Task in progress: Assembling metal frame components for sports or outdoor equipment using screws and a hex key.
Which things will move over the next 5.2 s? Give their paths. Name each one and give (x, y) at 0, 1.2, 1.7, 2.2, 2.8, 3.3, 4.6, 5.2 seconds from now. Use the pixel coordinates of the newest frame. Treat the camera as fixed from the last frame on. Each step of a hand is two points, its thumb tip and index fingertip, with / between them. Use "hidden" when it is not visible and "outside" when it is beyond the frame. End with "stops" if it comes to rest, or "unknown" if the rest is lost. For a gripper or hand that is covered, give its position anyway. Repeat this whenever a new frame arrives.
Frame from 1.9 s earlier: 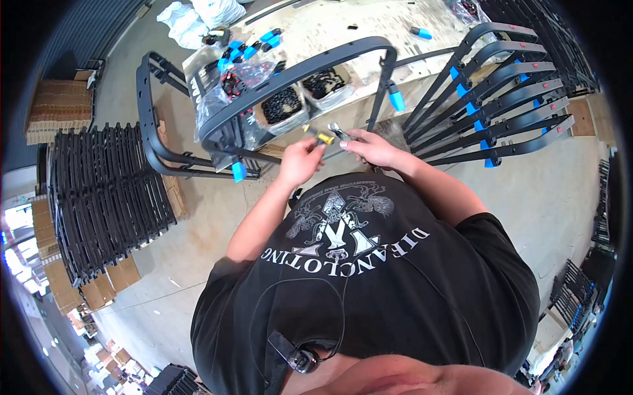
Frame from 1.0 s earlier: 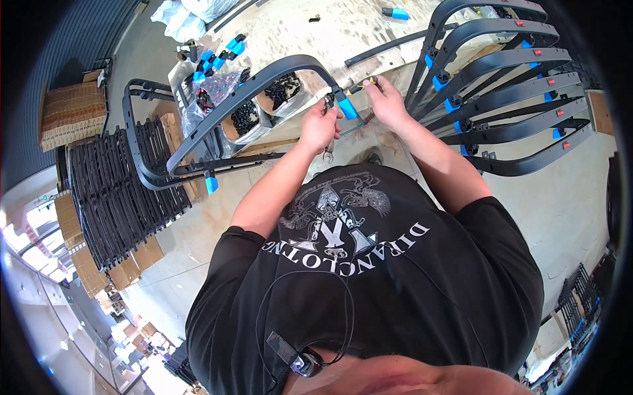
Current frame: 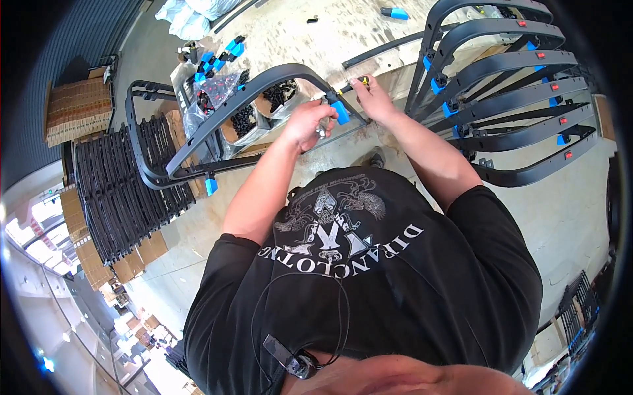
black metal frame with blue clips: (226, 108) (226, 108) (226, 108) (226, 108) (226, 108) (226, 108) (236, 111) (282, 77)
yellow and black screwdriver: (354, 84) (355, 86) (352, 84) (396, 118) (306, 90) hidden hidden hidden
silver ratchet wrench: (322, 120) (338, 126) (330, 130) (267, 138) hidden hidden hidden hidden
left hand: (333, 108)/(334, 110) (346, 125)/(337, 127) (339, 124)/(338, 129) (282, 144)/(280, 144) (278, 170)/(277, 161) (223, 190)/(218, 189) (189, 179)/(176, 175) (277, 107)/(266, 88)
right hand: (351, 82)/(355, 85) (346, 82)/(359, 98) (353, 79)/(357, 97) (393, 76)/(392, 86) (305, 102)/(308, 90) (346, 127)/(355, 120) (337, 111)/(347, 92) (333, 112)/(337, 90)

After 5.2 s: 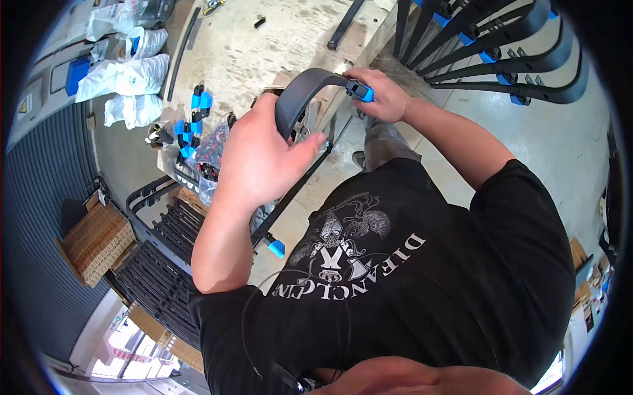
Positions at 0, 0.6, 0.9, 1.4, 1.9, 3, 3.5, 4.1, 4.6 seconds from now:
black metal frame with blue clips: (294, 99) (296, 95) (278, 118) (218, 314) (233, 260) (238, 243) (261, 194) (239, 227) (239, 227)
left hand: (319, 140)/(285, 123) (319, 138)/(286, 117) (307, 124)/(261, 90) (268, 260)/(257, 263) (284, 219)/(277, 219) (283, 206)/(270, 205) (285, 216)/(273, 212) (225, 164)/(216, 158) (211, 179)/(204, 174)
right hand: (360, 102)/(348, 76) (351, 97)/(342, 79) (352, 99)/(346, 67) (238, 251)/(210, 239) (241, 267)/(246, 252) (232, 264)/(238, 249) (196, 129)/(201, 110) (210, 142)/(213, 126) (209, 143)/(209, 128)

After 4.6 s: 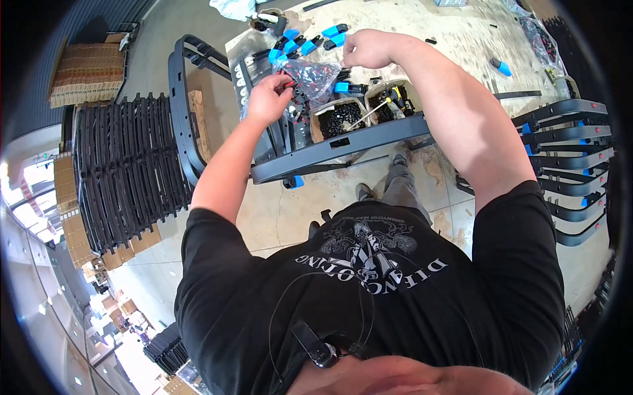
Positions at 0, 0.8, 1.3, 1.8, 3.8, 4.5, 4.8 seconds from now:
black metal frame with blue clips: (339, 146) (339, 146) (339, 146) (349, 138) (589, 255) (588, 239) (586, 241)
small red and black plastic insert: (288, 84) (340, 150) (345, 145) (344, 144) (593, 261) (592, 245) (593, 244)
left hand: (291, 92)/(287, 82) (330, 151)/(329, 138) (339, 156)/(335, 137) (318, 161)/(304, 131) (568, 263)/(568, 256) (569, 249)/(571, 235) (538, 256)/(544, 239)
right hand: (344, 65)/(348, 57) (345, 57)/(354, 55) (346, 57)/(353, 53) (355, 55)/(363, 51) (508, 303)/(507, 303) (499, 291)/(496, 291) (504, 276)/(501, 277)

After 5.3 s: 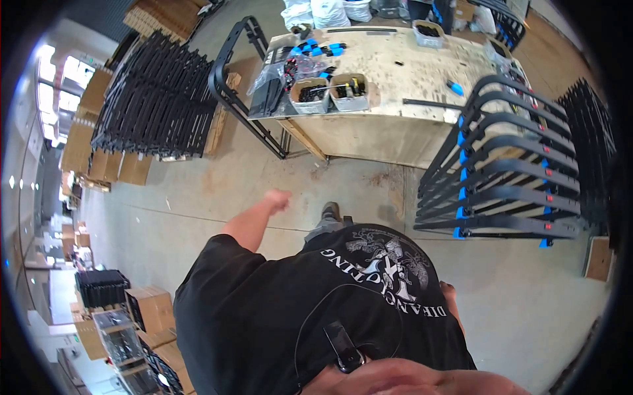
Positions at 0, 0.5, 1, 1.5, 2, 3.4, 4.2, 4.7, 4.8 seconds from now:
silver ratchet wrench: hidden (331, 88) (331, 88) (331, 88) (331, 88) (331, 88) (350, 95) hidden hidden
plain black metal frame: (224, 54) (218, 52) (173, 86) (207, 125) (203, 135) (300, 65) (287, 68) (280, 66) (281, 66)
left hand: (291, 195)/(288, 202) (225, 79)/(209, 72) (190, 113)/(189, 115) (280, 144)/(278, 142) (221, 160)/(214, 152) (236, 73)/(241, 78) (240, 74)/(245, 82) stops
right hand: (433, 279)/(433, 281) (400, 242)/(405, 245) (388, 220)/(395, 224) (260, 145)/(266, 134) (267, 134)/(271, 128) (363, 68)/(366, 62) (337, 109)/(345, 104) (347, 87)/(349, 87) (346, 87)/(346, 88)

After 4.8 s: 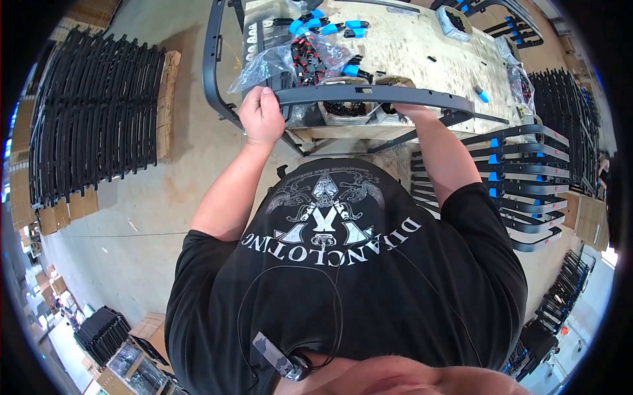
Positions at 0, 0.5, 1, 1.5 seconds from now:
right hand: (389, 91)/(385, 91) (402, 97)/(398, 92) (376, 96)/(379, 97) (381, 95)/(378, 93)

